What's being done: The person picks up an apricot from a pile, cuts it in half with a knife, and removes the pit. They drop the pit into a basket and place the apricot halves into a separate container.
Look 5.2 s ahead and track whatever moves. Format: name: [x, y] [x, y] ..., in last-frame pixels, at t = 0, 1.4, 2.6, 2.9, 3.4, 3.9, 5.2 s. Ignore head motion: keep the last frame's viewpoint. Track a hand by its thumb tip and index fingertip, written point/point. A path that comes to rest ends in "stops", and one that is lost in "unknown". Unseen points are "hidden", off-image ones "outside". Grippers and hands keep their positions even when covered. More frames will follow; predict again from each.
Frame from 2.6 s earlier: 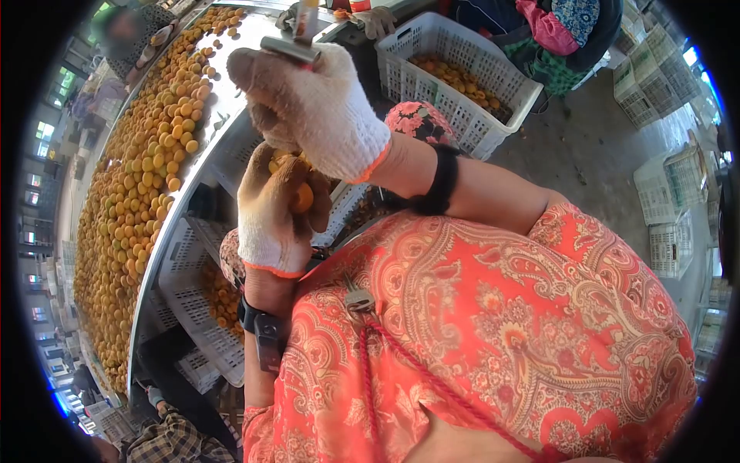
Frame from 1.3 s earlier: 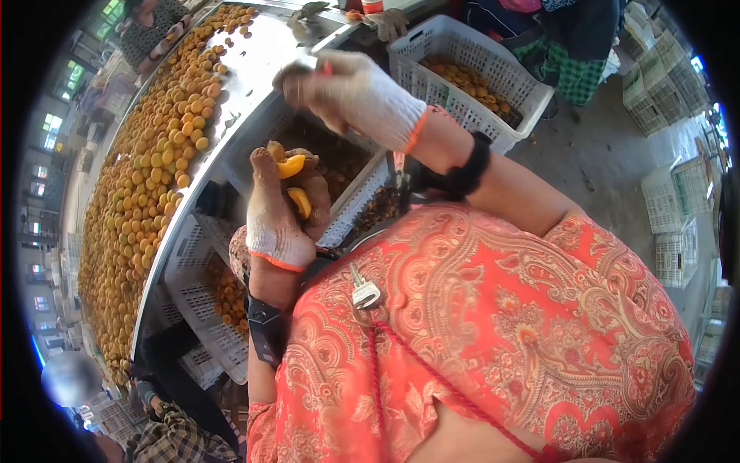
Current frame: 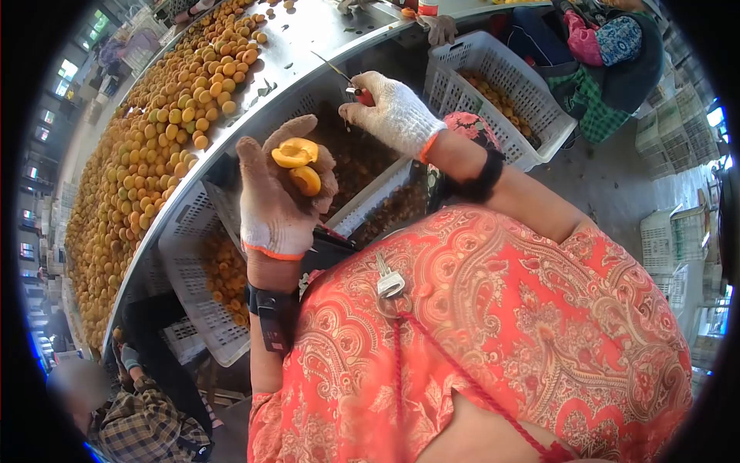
red-handled curved knife: [348, 83] [350, 111] [315, 131] [324, 132] [331, 128] [332, 122] [350, 120]
orange apricot: hidden hidden [276, 122] [285, 121] [299, 103] [313, 100] [338, 99]
left hand: [233, 142]/[311, 124] [204, 143]/[202, 135] [278, 131]/[274, 108] [291, 124]/[281, 107] [295, 104]/[299, 93] [307, 100]/[327, 98] [329, 97]/[337, 92]
right hand: [340, 110]/[356, 89] [351, 130]/[361, 130] [318, 157]/[334, 153] [326, 159]/[344, 153] [331, 152]/[349, 142] [339, 148]/[344, 126] [353, 141]/[361, 129]

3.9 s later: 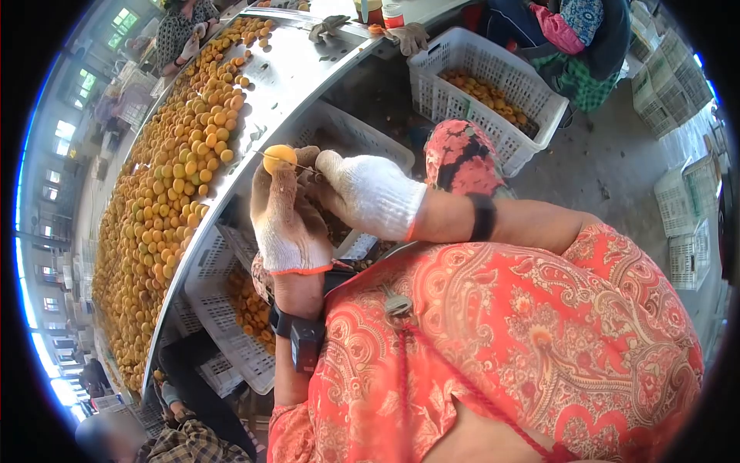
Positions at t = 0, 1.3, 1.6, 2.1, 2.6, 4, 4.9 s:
red-handled curved knife: [308, 170] [324, 164] [324, 163] [324, 164] [330, 116] [336, 118] [298, 168]
orange apricot: [280, 160] [304, 151] [307, 151] [297, 155] [340, 168] [328, 173] [314, 159]
left hand: [273, 164]/[294, 153] [294, 154]/[304, 144] [282, 151]/[310, 143] [271, 154]/[309, 146] [329, 158]/[330, 138] [319, 175]/[328, 182] [303, 159]/[324, 144]
right hand: [319, 192]/[320, 170] [330, 184]/[337, 169] [328, 182]/[341, 170] [332, 184]/[339, 167] [322, 144]/[333, 132] [322, 148]/[328, 158] [330, 184]/[334, 161]

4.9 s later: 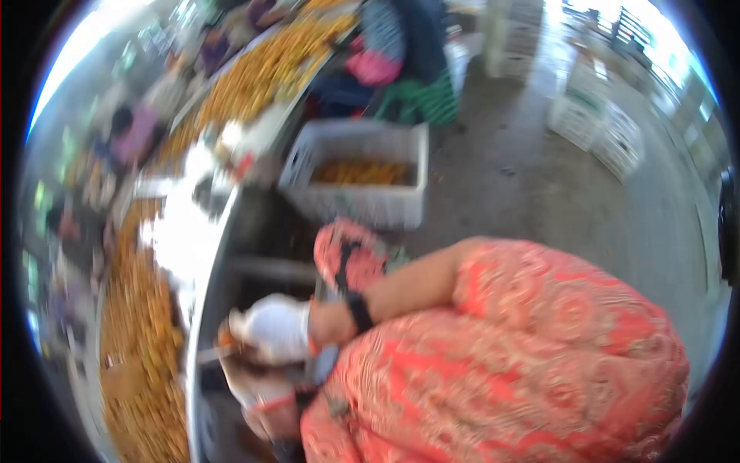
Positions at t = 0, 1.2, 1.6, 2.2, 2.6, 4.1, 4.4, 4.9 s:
red-handled curved knife: [220, 352] [245, 345] [257, 347] [231, 294] [239, 338] [234, 320] [246, 329] [242, 340]
orange apricot: [228, 338] hidden hidden [246, 345] [254, 354] [217, 440] hidden hidden
left hand: [222, 340]/[231, 321] [254, 337]/[273, 332] [249, 325]/[268, 323] [249, 348]/[252, 341] [257, 348]/[261, 343] [208, 441]/[210, 434] [194, 460]/[189, 460] [186, 390]/[185, 397]
right hand: [247, 353]/[242, 333] [284, 364]/[273, 333] [279, 354]/[266, 333] [238, 323]/[241, 318] [257, 353]/[243, 346] [241, 344]/[248, 331] [259, 343]/[263, 336] [251, 356]/[263, 351]

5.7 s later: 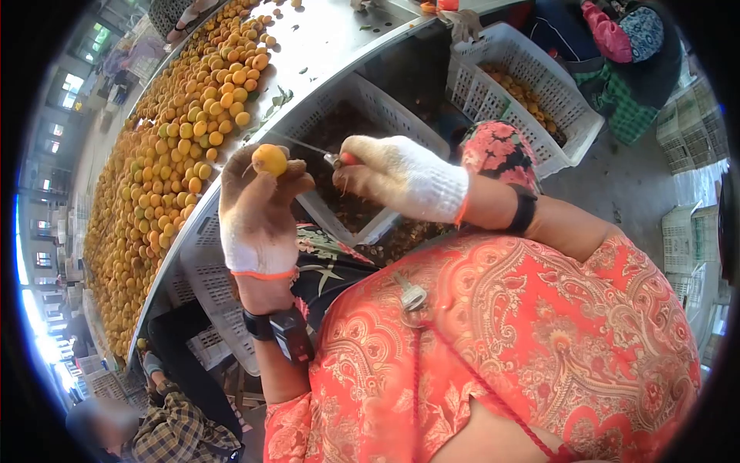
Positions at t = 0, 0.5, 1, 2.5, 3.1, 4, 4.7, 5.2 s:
red-handled curved knife: [326, 155] [351, 185] [367, 180] [362, 182] [369, 164] [365, 164] [390, 109] [377, 128]
yellow apricot: [269, 161] [304, 168] [309, 167] [313, 157] [336, 140] [332, 138] [382, 161] [388, 195]
left hand: [266, 179]/[262, 145] [312, 187]/[299, 148] [322, 187]/[292, 136] [314, 176]/[304, 125] [300, 150]/[339, 134] [299, 148]/[334, 133] [375, 161]/[392, 160] [334, 153]/[382, 138]
right hand: [339, 179]/[347, 175] [366, 214]/[376, 198] [379, 213]/[383, 205] [370, 211]/[387, 203] [377, 198]/[382, 183] [374, 198]/[375, 187] [390, 141]/[400, 136] [380, 170]/[390, 157]

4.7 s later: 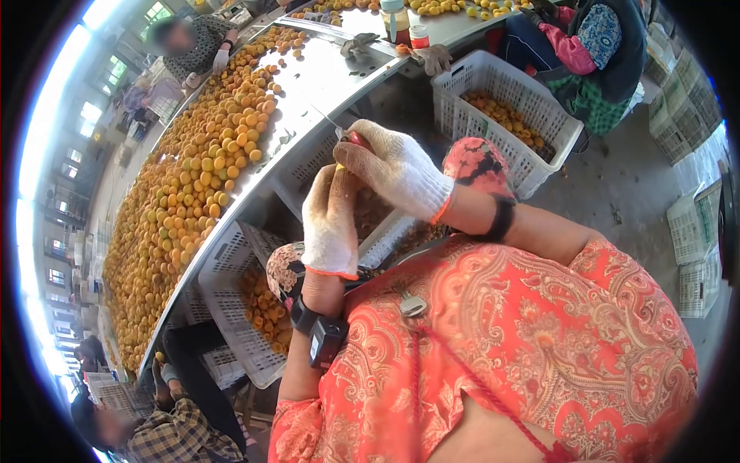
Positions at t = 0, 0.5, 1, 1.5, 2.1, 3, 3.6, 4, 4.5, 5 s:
red-handled curved knife: [340, 131] [327, 142] [309, 147] [290, 194] [302, 177] [312, 160] [329, 142] [334, 151] [353, 129] [342, 145]
yellow apricot: [341, 169] [343, 191] hidden hidden hidden hidden [343, 195] [348, 194] [350, 202] [350, 206]
left hand: [337, 170]/[353, 170] [303, 163]/[341, 154] [310, 159]/[336, 150] [309, 188]/[340, 180] [307, 178]/[342, 169] [302, 173]/[337, 161] [305, 168]/[350, 174] [310, 171]/[355, 189] [324, 169]/[350, 185] [329, 170]/[350, 192]
right hand: [337, 151]/[353, 151] [326, 167]/[343, 164] [310, 169]/[330, 162] [309, 210]/[320, 184] [316, 196]/[333, 172] [321, 187]/[336, 166] [335, 170]/[349, 154] [342, 179]/[347, 159] [340, 162]/[355, 158] [339, 168]/[340, 182]

